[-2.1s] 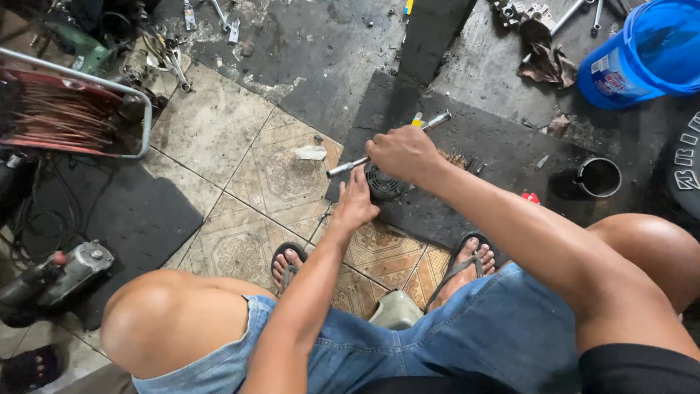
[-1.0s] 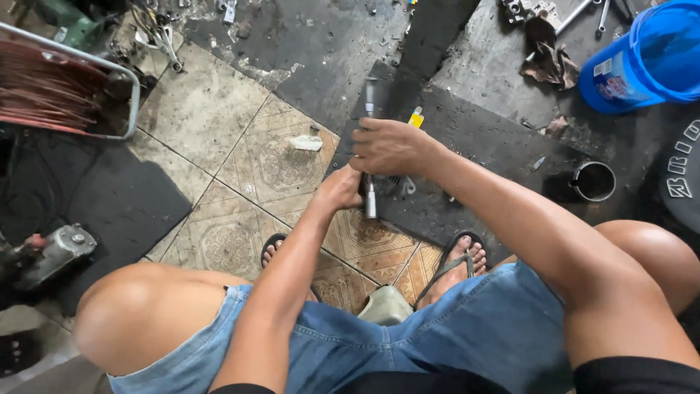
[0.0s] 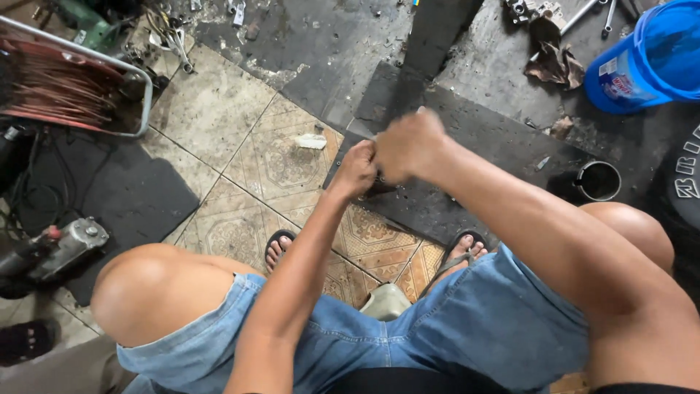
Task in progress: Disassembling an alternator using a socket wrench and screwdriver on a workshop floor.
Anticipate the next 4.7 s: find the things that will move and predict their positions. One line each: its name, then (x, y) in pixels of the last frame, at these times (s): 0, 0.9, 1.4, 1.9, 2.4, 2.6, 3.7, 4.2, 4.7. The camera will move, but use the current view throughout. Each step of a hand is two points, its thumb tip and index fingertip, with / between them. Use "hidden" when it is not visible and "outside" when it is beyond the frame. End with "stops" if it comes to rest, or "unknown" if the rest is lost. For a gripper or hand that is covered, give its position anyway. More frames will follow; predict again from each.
Y-shaped chrome socket wrench: (392, 146) (386, 152) (388, 151) (390, 154) (386, 162) (390, 151) (390, 155) (384, 150) (392, 140)
left hand: (375, 157)/(382, 160) (379, 173)/(380, 183) (382, 166)/(391, 170) (386, 165)/(390, 172) (389, 171)/(389, 178) (382, 173)/(387, 174) (387, 174)/(387, 177) (385, 173)/(385, 169) (380, 185)/(380, 181)
right hand: (399, 160)/(402, 164) (369, 164)/(379, 159) (399, 186)/(395, 188) (418, 155)/(421, 154) (408, 144)/(399, 142) (397, 184)/(383, 193) (383, 164)/(379, 162) (399, 161)/(395, 145) (394, 154)/(395, 151)

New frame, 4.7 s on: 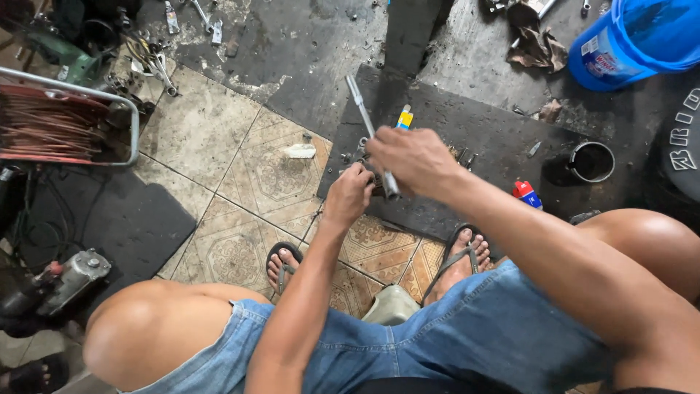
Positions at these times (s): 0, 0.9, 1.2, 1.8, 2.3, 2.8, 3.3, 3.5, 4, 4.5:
Y-shaped chrome socket wrench: (375, 142) (480, 109) (448, 115) (392, 135) (396, 134) (387, 139) (386, 145) (388, 148) (389, 140) (396, 140)
long metal bolt: hidden (417, 215) (417, 209) (417, 191) stops
left hand: (370, 187)/(370, 184) (418, 204)/(422, 208) (430, 219)/(431, 222) (384, 166)/(388, 158) (386, 164)/(385, 147) (393, 178)/(381, 155) (387, 187)/(372, 150) (387, 197)/(368, 143) (381, 207)/(380, 154) (399, 171)/(388, 141)
right hand: (378, 157)/(379, 153) (495, 139)/(472, 122) (458, 133)/(445, 132) (380, 149)/(381, 137) (394, 155)/(389, 148) (394, 150)/(379, 154) (382, 159)/(375, 146) (381, 165)/(372, 134) (394, 155)/(371, 158) (379, 175)/(373, 175)

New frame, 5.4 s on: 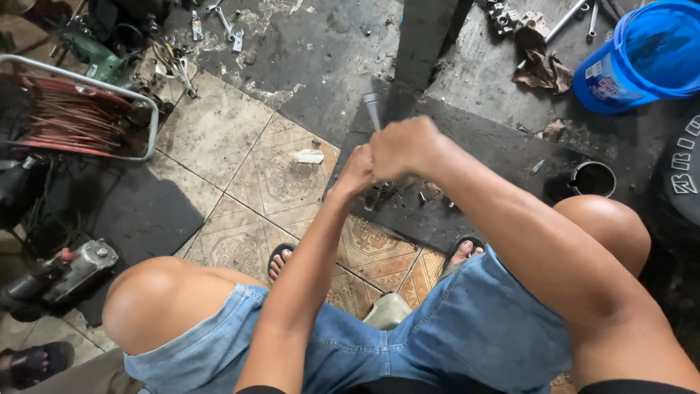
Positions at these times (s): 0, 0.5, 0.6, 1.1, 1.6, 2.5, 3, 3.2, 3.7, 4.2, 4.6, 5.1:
Y-shaped chrome socket wrench: (382, 140) (386, 142) (383, 129) (384, 138) (384, 143) (383, 139) (390, 144) (393, 139) (389, 142) (385, 141) (386, 139) (410, 133)
left hand: (388, 156)/(395, 151) (382, 156)/(391, 160) (384, 151)/(390, 157) (389, 155)/(393, 163) (389, 157)/(391, 168) (390, 158)/(398, 159) (391, 167)/(390, 157) (397, 157)/(398, 163) (396, 157)/(400, 162) (387, 164)/(391, 164) (391, 154)/(394, 162) (384, 173)/(389, 155)
right hand: (384, 164)/(394, 164) (398, 150)/(404, 148) (401, 129)/(406, 124) (400, 127)/(402, 124) (381, 137)/(384, 137) (390, 137)/(390, 139) (394, 154)/(394, 157) (412, 138)/(415, 136) (390, 148)/(391, 140) (386, 145)/(386, 142) (402, 146)/(410, 144) (415, 145)/(419, 149)

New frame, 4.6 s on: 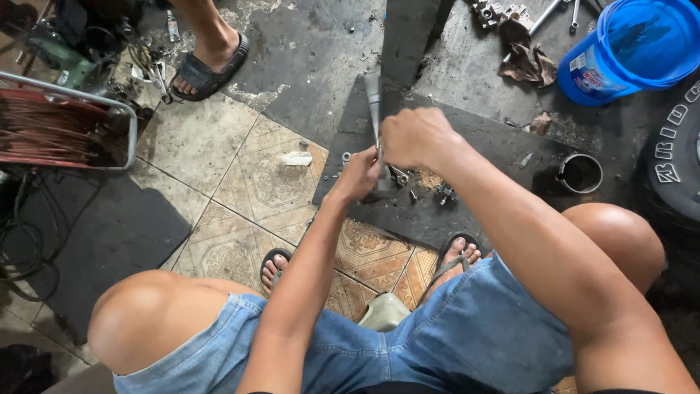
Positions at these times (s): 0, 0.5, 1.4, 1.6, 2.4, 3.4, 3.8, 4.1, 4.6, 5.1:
Y-shaped chrome socket wrench: (378, 142) (402, 136) (462, 115) (452, 120) (428, 132) (391, 146) (390, 145) (388, 145) (394, 161) (401, 155)
left hand: (382, 157)/(385, 164) (376, 176)/(381, 157) (415, 210)/(411, 208) (421, 202)/(411, 196) (369, 185)/(337, 161) (390, 193)/(362, 147) (391, 192)/(361, 147) (388, 180)/(373, 144) (387, 166)/(391, 165) (395, 175)/(394, 183)
right hand: (395, 150)/(402, 147) (407, 148)/(412, 152) (462, 128)/(474, 127) (452, 133)/(463, 131) (424, 145)/(437, 144) (387, 154)/(396, 156) (386, 156)/(393, 156) (387, 159)/(387, 157) (426, 175)/(425, 179) (419, 159)/(422, 164)

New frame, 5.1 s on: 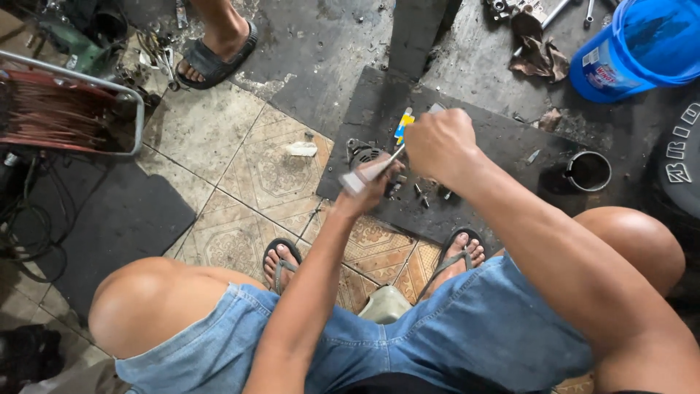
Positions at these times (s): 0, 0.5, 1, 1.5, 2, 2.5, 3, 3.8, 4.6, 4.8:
Y-shaped chrome socket wrench: (402, 149) (387, 155) (397, 167) (399, 160) (391, 161) (394, 162) (394, 162) (398, 160) (441, 132) (472, 118)
left hand: (397, 168)/(396, 177) (392, 169)/(393, 175) (393, 185)/(394, 185) (387, 187)/(393, 177) (386, 173)/(388, 179) (387, 172)/(388, 177) (390, 174)/(392, 173) (390, 180)/(394, 174) (379, 183)/(378, 180) (377, 179)/(377, 176)
right hand: (421, 153)/(424, 158) (409, 157)/(412, 159) (394, 164)/(395, 157) (393, 171)/(398, 173) (396, 189)/(398, 187) (417, 172)/(417, 172) (414, 158)/(415, 156) (414, 171)/(422, 176) (432, 140)/(439, 142) (455, 126)/(458, 123)

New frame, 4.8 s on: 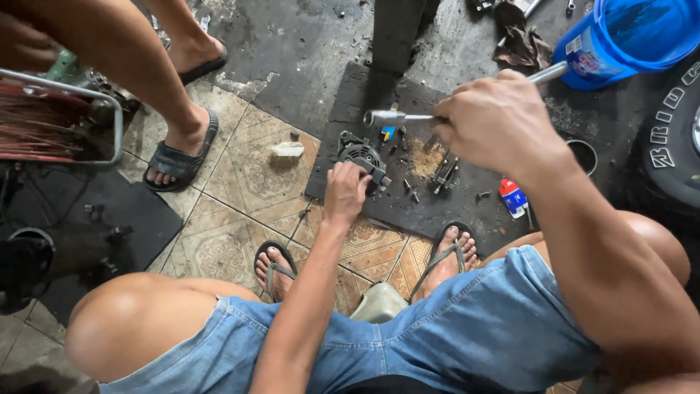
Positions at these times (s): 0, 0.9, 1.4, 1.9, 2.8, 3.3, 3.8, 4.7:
Y-shaped chrome socket wrench: (459, 115) (480, 194) (462, 185) stops
left hand: (367, 176)/(366, 173) (401, 206)/(398, 206) (345, 196)/(382, 152) (361, 192)/(380, 148) (358, 183)/(375, 154) (363, 184)/(374, 151) (363, 186)/(374, 153) (357, 181)/(361, 143)
right hand: (443, 123)/(446, 118) (473, 192)/(475, 194) (449, 181)/(449, 181) (386, 191)/(388, 183) (380, 188)/(386, 182) (380, 185)/(386, 177) (376, 185)/(380, 180) (380, 184)/(383, 173)

